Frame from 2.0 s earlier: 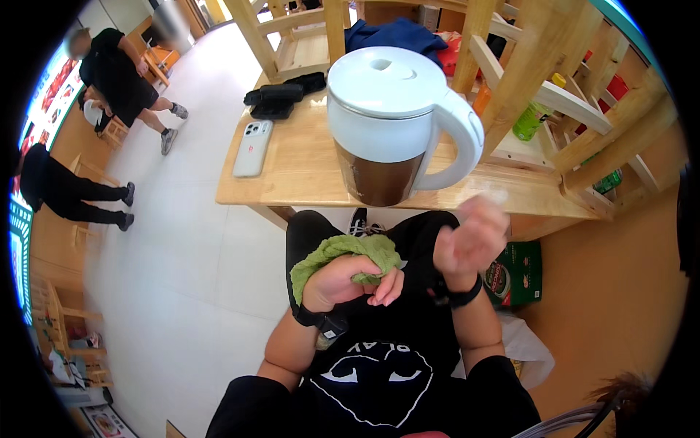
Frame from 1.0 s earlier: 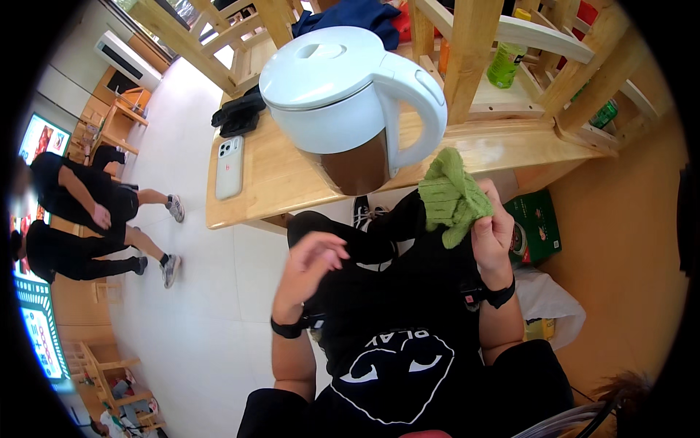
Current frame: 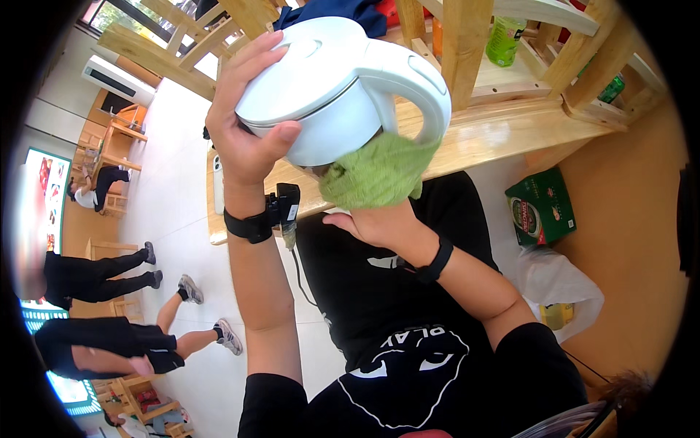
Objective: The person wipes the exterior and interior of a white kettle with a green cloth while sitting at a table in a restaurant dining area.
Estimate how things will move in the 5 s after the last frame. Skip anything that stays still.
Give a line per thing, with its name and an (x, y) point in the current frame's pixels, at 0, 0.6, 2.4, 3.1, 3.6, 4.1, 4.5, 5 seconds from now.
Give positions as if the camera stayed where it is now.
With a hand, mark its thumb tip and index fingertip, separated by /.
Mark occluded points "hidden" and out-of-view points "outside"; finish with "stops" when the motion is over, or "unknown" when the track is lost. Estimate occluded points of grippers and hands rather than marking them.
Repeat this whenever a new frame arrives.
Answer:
white and brown electric kettle: (326, 104) (326, 105) (327, 113) (323, 110) (330, 107) (371, 120) (356, 129) (351, 134)
green cloth: (377, 173) (339, 175) (381, 202) (376, 183) (385, 192) (479, 134) (426, 64) (463, 73)
left hand: (301, 126)/(279, 52) (285, 132)/(270, 53) (262, 123)/(266, 48) (251, 117)/(253, 46) (245, 110)/(252, 44) (313, 110)/(298, 23) (390, 70)/(367, 29) (426, 119)/(396, 35)
right hand: (326, 217)/(326, 176) (312, 220)/(307, 179) (352, 240)/(361, 211) (346, 219)/(348, 199) (383, 218)/(372, 207) (445, 155)/(477, 111) (411, 70)/(417, 33) (463, 81)/(452, 68)

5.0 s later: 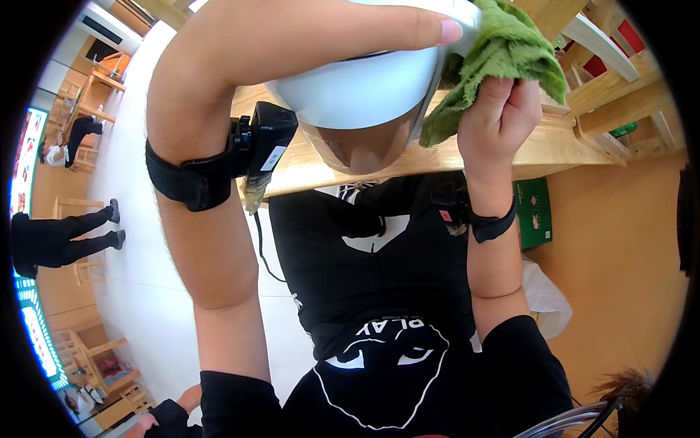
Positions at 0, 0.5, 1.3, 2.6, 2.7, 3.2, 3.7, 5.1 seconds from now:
white and brown electric kettle: (355, 88) (340, 85) (358, 79) (334, 79) (332, 82) (348, 75) (379, 70) (249, 8)
green cloth: (503, 55) (478, 105) (457, 149) (491, 77) (491, 80) (465, 104) (466, 97) (454, 112)
left hand: (489, 91)/outside (493, 82)/outside (431, 37)/outside (418, 30)/outside (419, 29)/outside (422, 37)/outside (431, 32)/outside (299, 85)/outside
right hand: (503, 64)/(489, 46) (478, 94)/(476, 65) (454, 149)/(465, 128) (457, 74)/(467, 56) (460, 76)/(467, 59) (456, 102)/(468, 87) (463, 100)/(482, 87) (414, 115)/(424, 96)

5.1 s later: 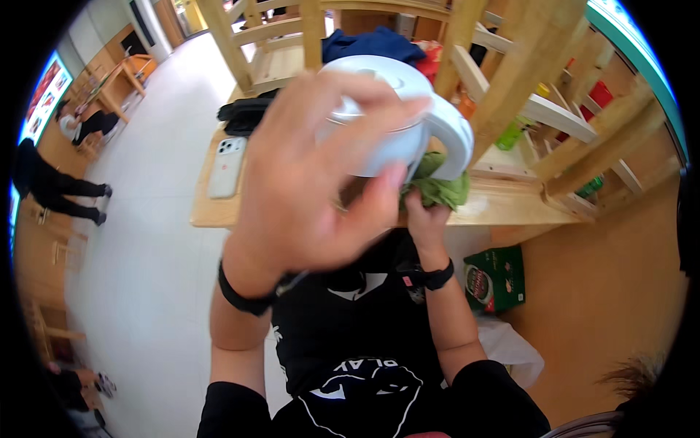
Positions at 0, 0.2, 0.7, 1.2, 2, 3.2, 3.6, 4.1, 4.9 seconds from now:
white and brown electric kettle: (385, 134) (385, 134) (373, 152) (366, 134) (367, 147) (413, 117) (400, 135) (407, 138) (383, 137)
green cloth: (440, 186) (432, 188) (462, 173) (454, 174) (451, 176) (450, 172) (460, 162) (462, 148) (449, 171)
left hand: (394, 168)/(423, 114) (425, 115)/(416, 63) (422, 124)/(420, 69) (445, 126)/(418, 66) (421, 115)/(414, 64) (437, 122)/(418, 67) (421, 112)/(412, 64) (432, 116)/(417, 63) (426, 119)/(411, 65)
right hand: (410, 186)/(420, 173) (409, 190)/(417, 177) (431, 158)/(448, 140) (434, 155)/(452, 138) (427, 159)/(441, 145) (422, 156)/(440, 137) (427, 145)/(442, 128) (429, 133)/(450, 112) (429, 155)/(448, 138)

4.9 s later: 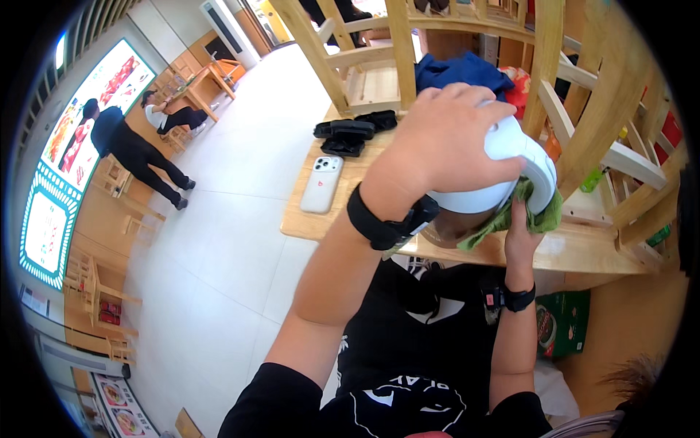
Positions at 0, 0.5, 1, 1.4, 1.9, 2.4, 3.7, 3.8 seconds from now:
right hand: (516, 196)/(534, 179) (515, 199)/(531, 182) (516, 205)/(529, 192) (509, 207)/(528, 191) (509, 207)/(527, 189) (507, 207)/(526, 188) (501, 211)/(520, 189) (502, 211)/(521, 189)

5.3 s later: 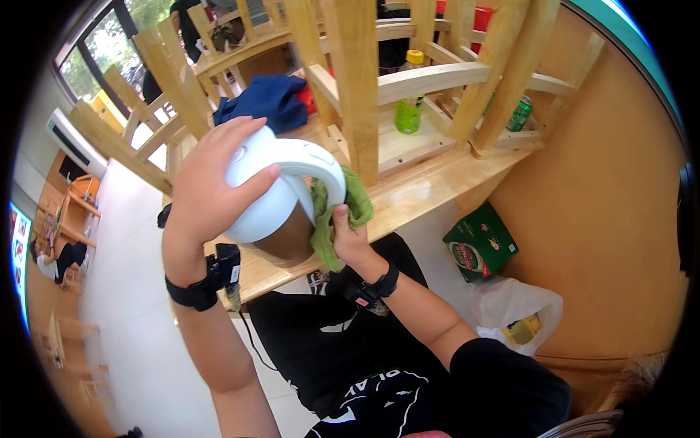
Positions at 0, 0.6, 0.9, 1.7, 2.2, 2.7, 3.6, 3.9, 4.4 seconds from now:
white and brown electric kettle: (273, 203) (261, 209) (261, 183) (254, 197) (255, 194) (253, 202) (247, 227) (248, 208) (251, 217)
green cloth: (341, 208) (339, 241) (289, 216) (298, 223) (294, 231) (289, 246) (236, 176) (254, 177) (226, 177)
left hand: (272, 171)/(254, 126) (267, 154)/(257, 124) (235, 135)/(260, 126) (239, 133)/(259, 125) (233, 134)/(264, 122) (215, 127)/(264, 119) (196, 123)/(246, 107) (192, 124)/(230, 114) (179, 134)/(222, 121)
right hand: (333, 206)/(331, 186) (324, 286)/(314, 239) (264, 288)/(260, 229) (264, 283)/(264, 237) (268, 285)/(266, 238) (266, 292)/(263, 255) (231, 233)/(237, 180) (262, 209)/(257, 183) (256, 236)/(230, 196)

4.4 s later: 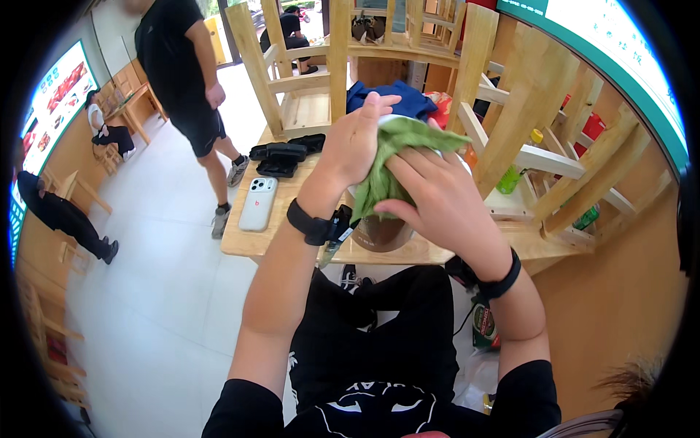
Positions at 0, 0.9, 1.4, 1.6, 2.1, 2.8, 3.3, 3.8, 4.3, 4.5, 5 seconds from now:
white and brown electric kettle: (385, 192) (389, 182) (391, 177) (390, 176) (387, 178) (377, 177) (365, 175) (375, 165) (375, 163) (379, 164) (384, 164)
green cloth: (396, 150) (402, 111) (385, 106) (377, 111) (378, 131) (416, 124) (407, 141) (403, 174) (401, 187) (411, 155) (406, 190)
left hand: (371, 92)/(394, 104) (377, 131)/(376, 101) (385, 172)/(365, 135) (387, 173)/(369, 141) (390, 171)/(371, 137) (351, 196)/(329, 155) (327, 145)/(359, 123) (333, 143)/(357, 124) (353, 147)/(359, 126) stops
right hand: (391, 208)/(394, 165) (374, 174)/(383, 120) (375, 119)/(379, 105) (382, 130)/(379, 115) (380, 167)/(380, 145) (427, 142)/(415, 121) (385, 171)/(416, 133) (369, 198)/(414, 160) (393, 185)/(413, 160) (411, 145)/(415, 128) (391, 194)/(414, 164)

